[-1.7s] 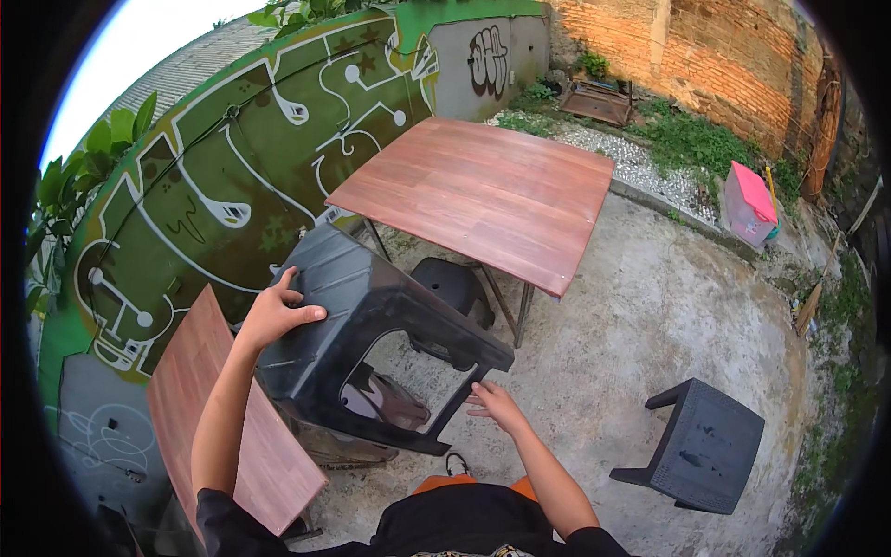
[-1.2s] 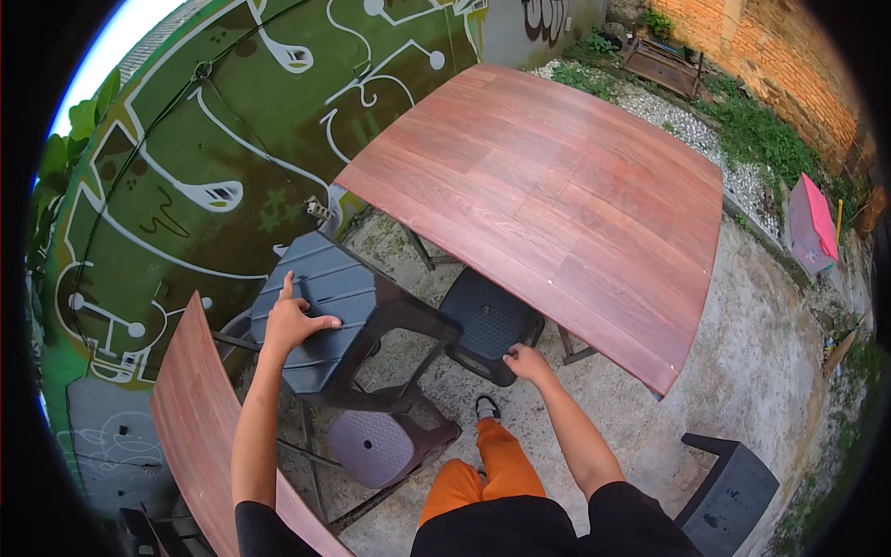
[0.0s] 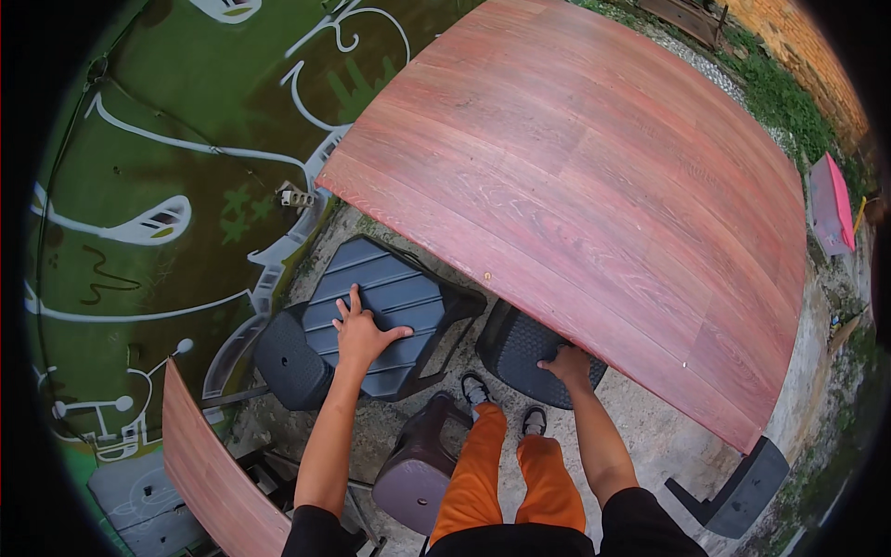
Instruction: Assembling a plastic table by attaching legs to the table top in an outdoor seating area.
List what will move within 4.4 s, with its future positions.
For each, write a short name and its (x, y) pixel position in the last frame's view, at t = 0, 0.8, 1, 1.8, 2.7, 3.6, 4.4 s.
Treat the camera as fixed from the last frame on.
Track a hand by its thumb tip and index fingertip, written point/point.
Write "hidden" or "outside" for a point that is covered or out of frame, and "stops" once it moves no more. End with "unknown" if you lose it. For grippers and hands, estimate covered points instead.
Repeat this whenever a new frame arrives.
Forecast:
black stool with ribbed seat: (387, 317) (436, 320) (429, 311) (435, 305) (455, 349) stops
dark grey stool with woven seat: (540, 356) (563, 399) (560, 397) (560, 381) (582, 430) stops
large wood-grain folding table: (578, 195) (578, 195) (578, 195) (578, 195) (578, 195) (578, 195) (638, 201)
left hand: (409, 332)/(368, 323) (471, 326)/(432, 314) (469, 311)/(428, 299) (458, 318)/(437, 304) outside outside (712, 443)/(693, 443)
right hand: (540, 363)/(562, 349) (556, 412)/(579, 408) (556, 409)/(577, 405) (571, 437)/(580, 415) (638, 454)/(636, 449) (712, 466)/(707, 462) (786, 228)/(783, 226)

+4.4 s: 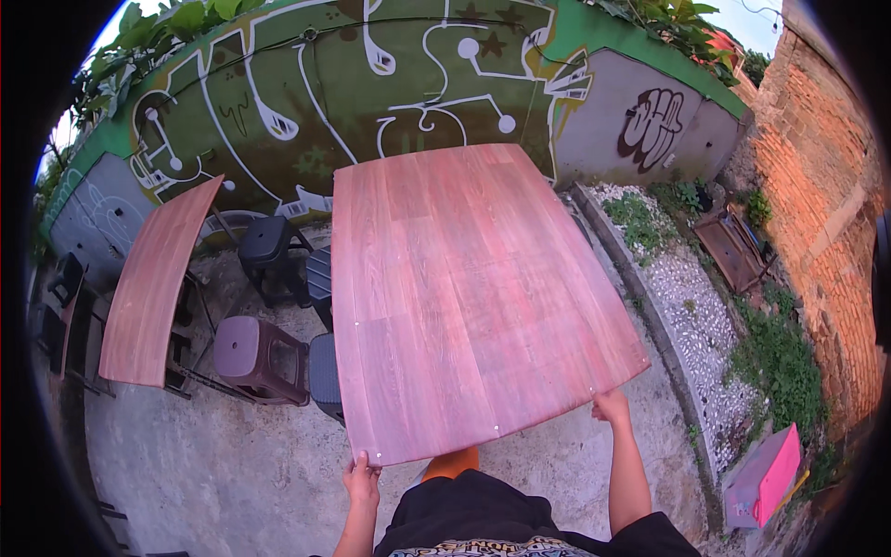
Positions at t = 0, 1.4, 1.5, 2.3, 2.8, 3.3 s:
large wood-grain folding table: (466, 292) (457, 283) (460, 282) (455, 266) stops
left hand: (361, 453)/(359, 452) (366, 456)/(367, 450) (369, 458)/(371, 451) (373, 426)/(373, 420) (372, 409)/(372, 405) (370, 412)/(370, 410)
right hand: (591, 393)/(597, 398) (593, 384)/(588, 388) (596, 382)/(590, 388) (590, 355)/(586, 359) (580, 341)/(576, 347) (587, 342)/(583, 348)

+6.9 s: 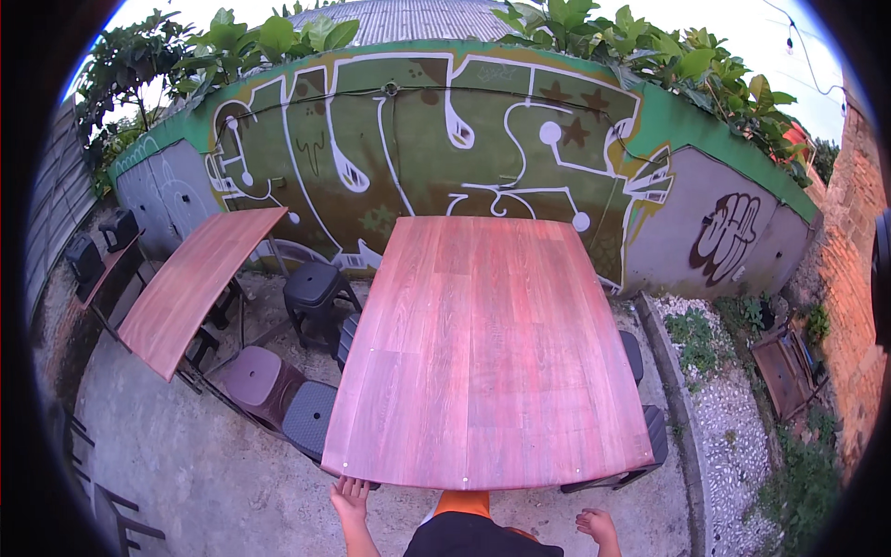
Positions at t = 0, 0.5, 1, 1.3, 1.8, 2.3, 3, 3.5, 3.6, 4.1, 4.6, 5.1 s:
black stool with ribbed seat: (348, 338) (348, 338) (348, 338) (348, 338) (348, 338) (348, 331) (379, 313) (385, 307) stops
dark grey stool with woven seat: (310, 419) (310, 419) (310, 419) (310, 419) (310, 419) (320, 399) (327, 399) (327, 396) (328, 395) (328, 375) (337, 372) (325, 365)
large wood-grain folding table: (484, 341) (487, 348) (487, 346) (489, 345) (497, 355) stops
left hand: (322, 484)/(340, 476) (335, 464)/(344, 468) (340, 459)/(341, 468) (290, 479)/(293, 474) (233, 427)/(236, 425) (305, 417)/(297, 405) (305, 416)/(300, 407) (306, 416)/(299, 406) (304, 416)/(296, 406) (310, 398)/(305, 391) (323, 390)/(317, 386) (288, 444)/(289, 442)
right hand: (582, 513)/(581, 509) (530, 487)/(520, 487) (391, 491)/(396, 489) (349, 471)/(384, 455) (308, 412)/(319, 399) (351, 362)/(364, 339) (379, 333)/(378, 313) (379, 330)/(386, 316) (379, 356)/(391, 353) (379, 383)/(378, 391) (387, 380)/(393, 392) (338, 417)/(353, 408)

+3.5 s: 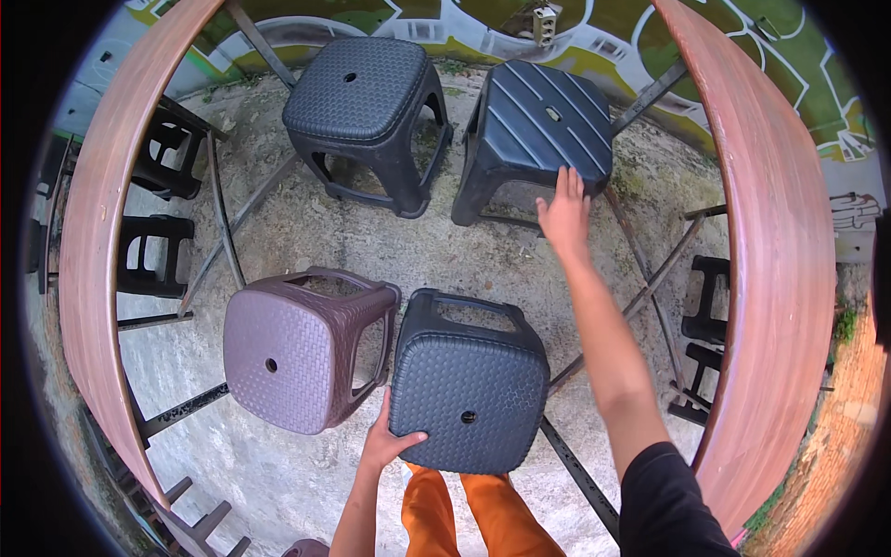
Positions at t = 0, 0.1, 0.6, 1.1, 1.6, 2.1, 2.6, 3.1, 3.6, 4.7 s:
dark grey stool with woven seat: (468, 393) (471, 392) (481, 368) (503, 356) (492, 365) (497, 424) stops
black stool with ribbed seat: (699, 383) (699, 383) (699, 383) (699, 383) (699, 383) (699, 383) (699, 383) (699, 383) (699, 383) (715, 397)
dark grey stool with woven seat: (707, 299) (707, 299) (707, 299) (707, 299) (707, 299) (707, 299) (707, 299) (707, 299) (707, 299) (770, 312)
left hand: (429, 436)/(391, 389) (426, 437)/(385, 391) (436, 411)/(401, 363) (458, 383)/(422, 342) (395, 466)/(387, 448) (338, 540)/(330, 512) outside/(508, 537) (608, 537)/(602, 520) (752, 488)/(751, 476) (760, 420)/(753, 417)
right hand: (550, 205)/(569, 175) (549, 262)/(569, 253) (575, 349)/(554, 344) (584, 335)/(572, 336) (499, 429)/(527, 408) (507, 547)/(510, 534) outside (684, 553)/(690, 544) (755, 484)/(758, 474) (788, 327)/(786, 311)

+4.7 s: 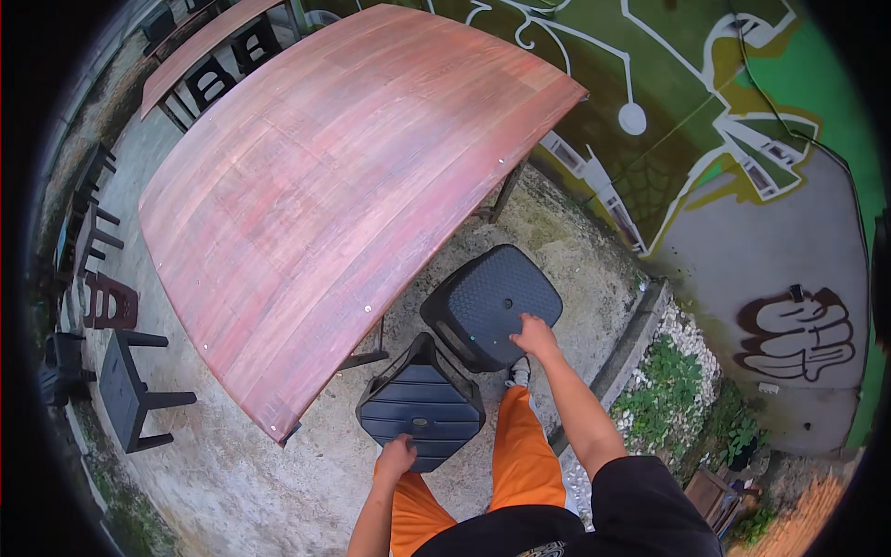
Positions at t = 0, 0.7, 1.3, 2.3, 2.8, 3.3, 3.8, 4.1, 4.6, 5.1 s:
black stool with ribbed seat: (420, 411) (421, 410) (444, 361) (446, 350) (446, 350) hidden hidden hidden hidden hidden
dark grey stool with woven seat: (494, 306) (505, 294) (536, 263) (534, 258) (534, 258) hidden hidden hidden hidden hidden
left hand: (413, 445)/(409, 434) (446, 416)/(437, 431) (468, 358)/(457, 376) (374, 538)/(363, 532) (261, 487)/(259, 479) (162, 383)/(166, 380) (124, 298)/(129, 299) (108, 265)/(111, 266) (97, 272)/(96, 277) (89, 283)/(90, 285)
right hand: (511, 337)/(520, 316) (519, 319)/(524, 302) (552, 280)/(555, 266) (400, 460)/(392, 447) (253, 451)/(253, 441) (140, 289)/(140, 284) (159, 222)/(166, 220) (150, 184)/(156, 184) (128, 162)/(133, 161) (106, 183)/(110, 183)

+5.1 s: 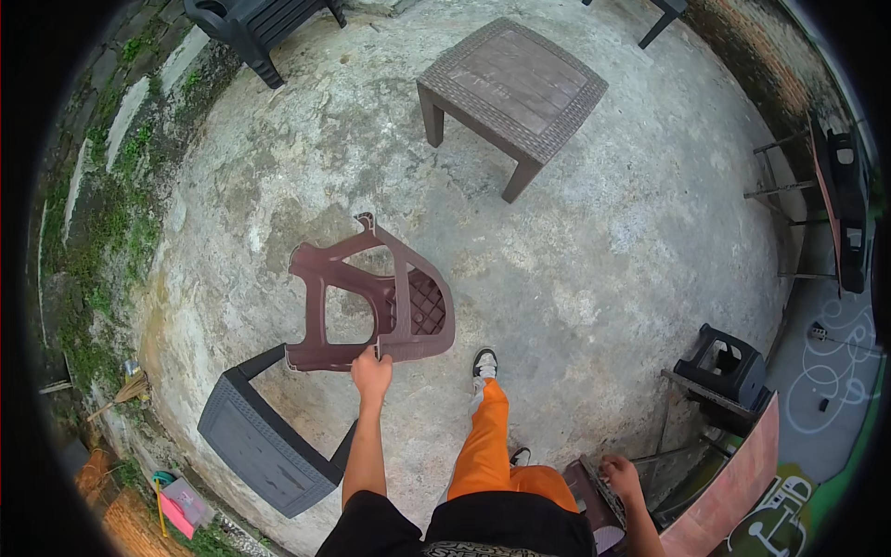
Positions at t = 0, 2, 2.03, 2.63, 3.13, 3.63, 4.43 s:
maroon plastic stool: (370, 301) (797, 309) (797, 307) (808, 276) (805, 250) (792, 230) (793, 220)
left hand: (380, 361)/(375, 358) (615, 182)/(609, 177) (626, 171)/(621, 165) (726, 170)/(723, 167) (752, 152)/(747, 151) (755, 189)/(751, 192) (779, 203)/(774, 205)
right hand: (604, 465)/(601, 461) (781, 326)/(805, 296) (782, 323)/(805, 295) (801, 284)/(815, 267) (802, 257)/(810, 245) (790, 235)/(794, 222) (793, 222)/(788, 219)

